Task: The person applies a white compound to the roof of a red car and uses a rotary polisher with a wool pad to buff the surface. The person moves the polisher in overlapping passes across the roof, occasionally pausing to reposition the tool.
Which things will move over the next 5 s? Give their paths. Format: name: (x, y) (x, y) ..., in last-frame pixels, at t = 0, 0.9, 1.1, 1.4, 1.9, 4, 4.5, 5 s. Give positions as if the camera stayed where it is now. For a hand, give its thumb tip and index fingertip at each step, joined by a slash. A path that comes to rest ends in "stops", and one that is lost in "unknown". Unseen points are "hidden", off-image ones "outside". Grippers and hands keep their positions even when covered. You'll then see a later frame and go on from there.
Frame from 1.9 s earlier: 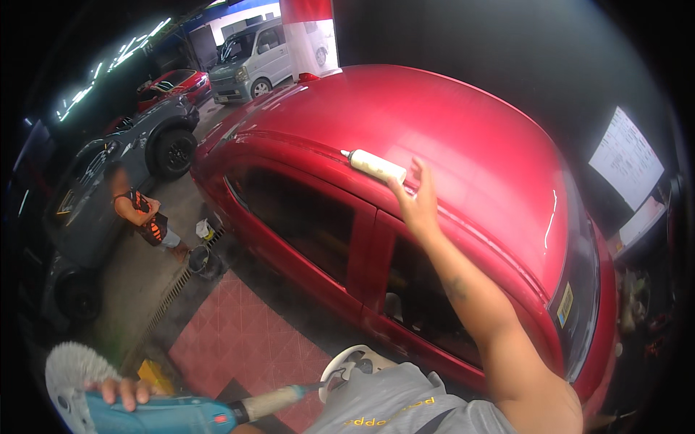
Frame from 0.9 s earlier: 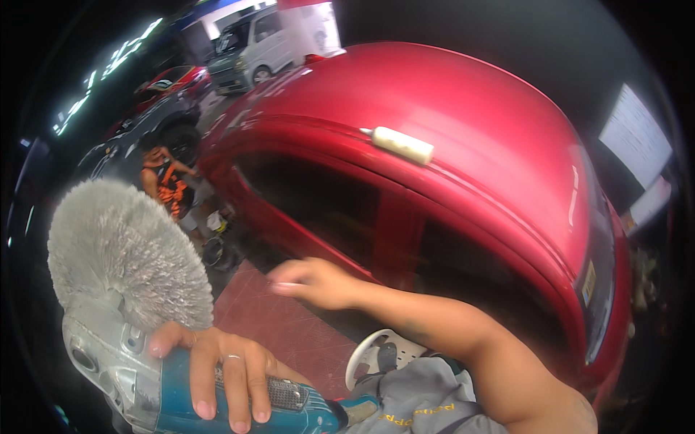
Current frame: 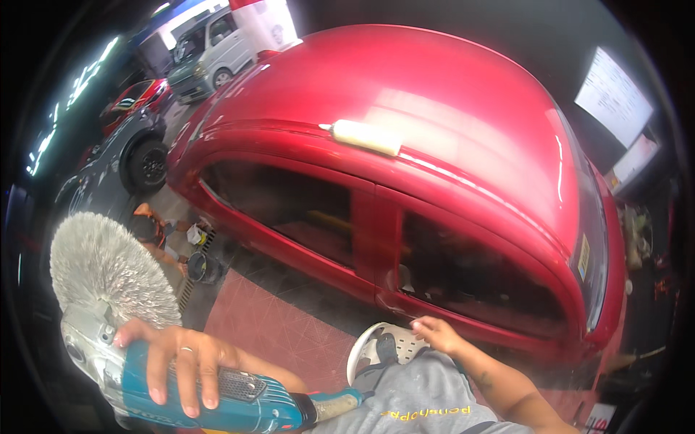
teal rotary polisher with wool pad and power cord: (163, 380) (215, 326) (222, 308) (213, 271) (211, 209) (578, 246) (560, 319) (626, 290)
left hand: (147, 395)/(115, 330) (171, 315)/(171, 244) (179, 269)/(192, 204) (172, 218)/(186, 165) (158, 175)/(191, 100) (613, 186)/(635, 175) (544, 308)/(625, 226) (620, 322)/(649, 303)
right hand: (413, 326)/(411, 327) (404, 356)/(400, 344) (446, 325)/(450, 311) (484, 394)/(520, 381) outside unknown

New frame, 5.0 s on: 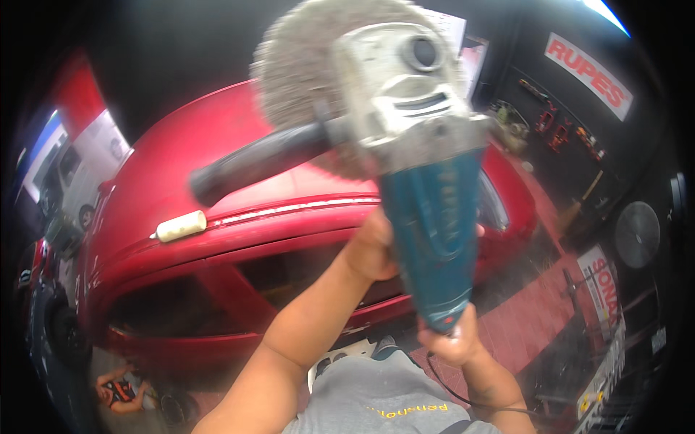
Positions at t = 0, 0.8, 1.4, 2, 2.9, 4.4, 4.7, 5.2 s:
teal rotary polisher with wool pad and power cord: (426, 190) (491, 200) (438, 177) (394, 159) (359, 165) (343, 196) (388, 204) (410, 188)
left hand: (379, 235)/(463, 176) (502, 238)/(497, 206) (444, 187)/(452, 194) (391, 159)/(402, 166) (345, 169)/(369, 177) (325, 205)/(357, 207) (386, 213)/(406, 220) (405, 196)/(416, 207)
right hand: (420, 337)/(420, 320) (502, 283)/(465, 293) (468, 232)/(441, 257) (416, 195)/(398, 225) (381, 209)/(370, 241) (391, 263)/(390, 283) (430, 280)/(424, 293) (423, 261)/(410, 273)

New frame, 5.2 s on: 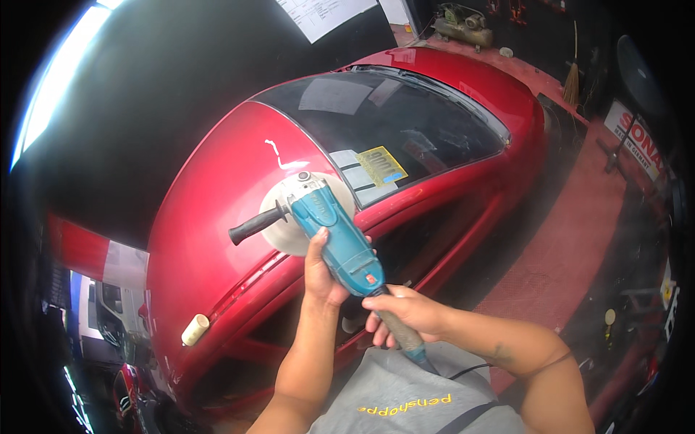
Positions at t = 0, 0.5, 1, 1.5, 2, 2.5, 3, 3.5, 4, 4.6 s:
teal rotary polisher with wool pad and power cord: (320, 217) (322, 176) (348, 210) (307, 243) (316, 224) (319, 170) (278, 163) (221, 237) (290, 188) (300, 183)
left hand: (321, 229)/(350, 222) (312, 172)/(342, 173) (347, 217)/(375, 213) (302, 253)/(338, 241) (311, 234)/(344, 223) (319, 168)/(342, 168) (270, 162)/(298, 156) (214, 248)/(241, 227) (290, 189)/(314, 180) (303, 176)/(327, 171)
right hand: (364, 301)/(368, 307) (346, 233)/(352, 249) (403, 288)/(402, 296) (370, 312)/(379, 317) (370, 292)/(376, 303) (353, 229)/(353, 244) (299, 201)/(311, 219) (253, 278)/(273, 285) (333, 222)/(341, 241) (345, 209)/(350, 246)

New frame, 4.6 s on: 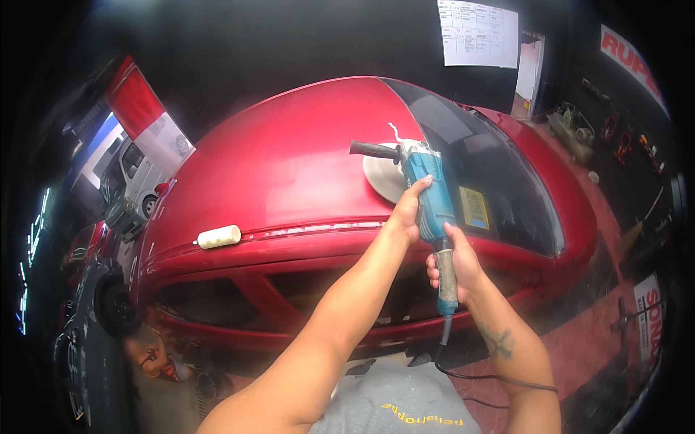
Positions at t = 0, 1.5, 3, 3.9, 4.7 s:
teal rotary polisher with wool pad and power cord: (424, 179) (381, 193) (292, 200) (427, 215) (349, 209)
left hand: (429, 176)/(443, 185) (350, 219)/(362, 221) (275, 202)/(312, 200) (421, 214)/(440, 223) (335, 214)/(367, 215)
right hand: (449, 223)/(433, 255) (400, 276)/(407, 257) (299, 274)/(310, 250) (417, 300)/(424, 279) (359, 298)/(368, 268)

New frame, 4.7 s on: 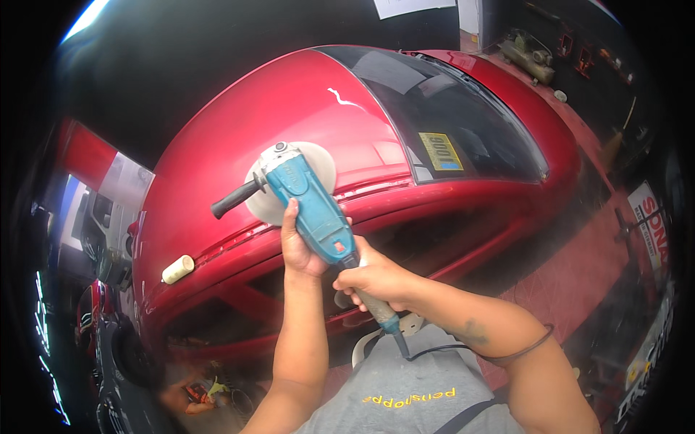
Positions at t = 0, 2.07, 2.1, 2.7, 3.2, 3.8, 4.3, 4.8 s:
teal rotary polisher with wool pad and power cord: (299, 192) (397, 176) (394, 178) (393, 131) (356, 154) (281, 200) (418, 182) (347, 206)
left hand: (286, 202)/(322, 192) (395, 184)/(417, 188) (391, 186)/(413, 189) (383, 128)/(403, 133) (350, 158)/(374, 157) (278, 213)/(316, 196) (429, 194)/(447, 190) (359, 220)/(386, 203)
right hand: (335, 284)/(339, 248) (427, 280)/(419, 251) (425, 281)/(417, 253) (413, 207)/(410, 191) (392, 242)/(390, 207) (344, 277)/(349, 230) (474, 238)/(455, 254) (417, 250)/(411, 245)

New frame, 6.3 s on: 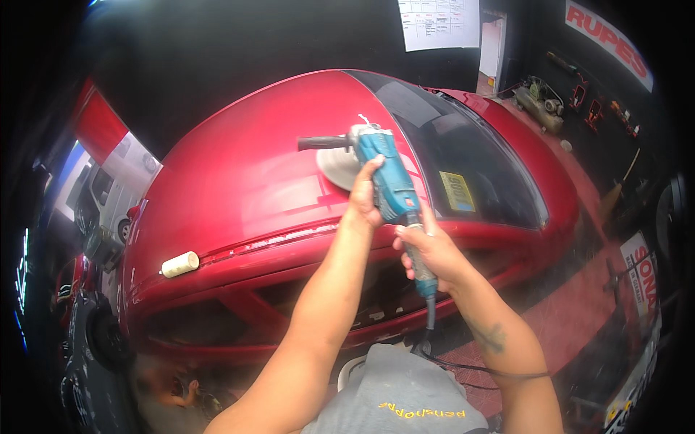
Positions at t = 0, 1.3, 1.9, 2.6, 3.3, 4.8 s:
teal rotary polisher with wool pad and power cord: (379, 163) (303, 188) (397, 176) (305, 192) (399, 205) (435, 238)
left hand: (377, 156)/(398, 159) (291, 196)/(324, 189) (396, 172)/(416, 176) (290, 191)/(319, 187) (405, 214)/(421, 211) (446, 250)/(459, 248)
right hand: (398, 230)/(410, 200) (339, 266)/(355, 215) (416, 253)/(435, 216) (325, 267)/(347, 220) (443, 297)/(454, 246) (479, 333)/(491, 280)

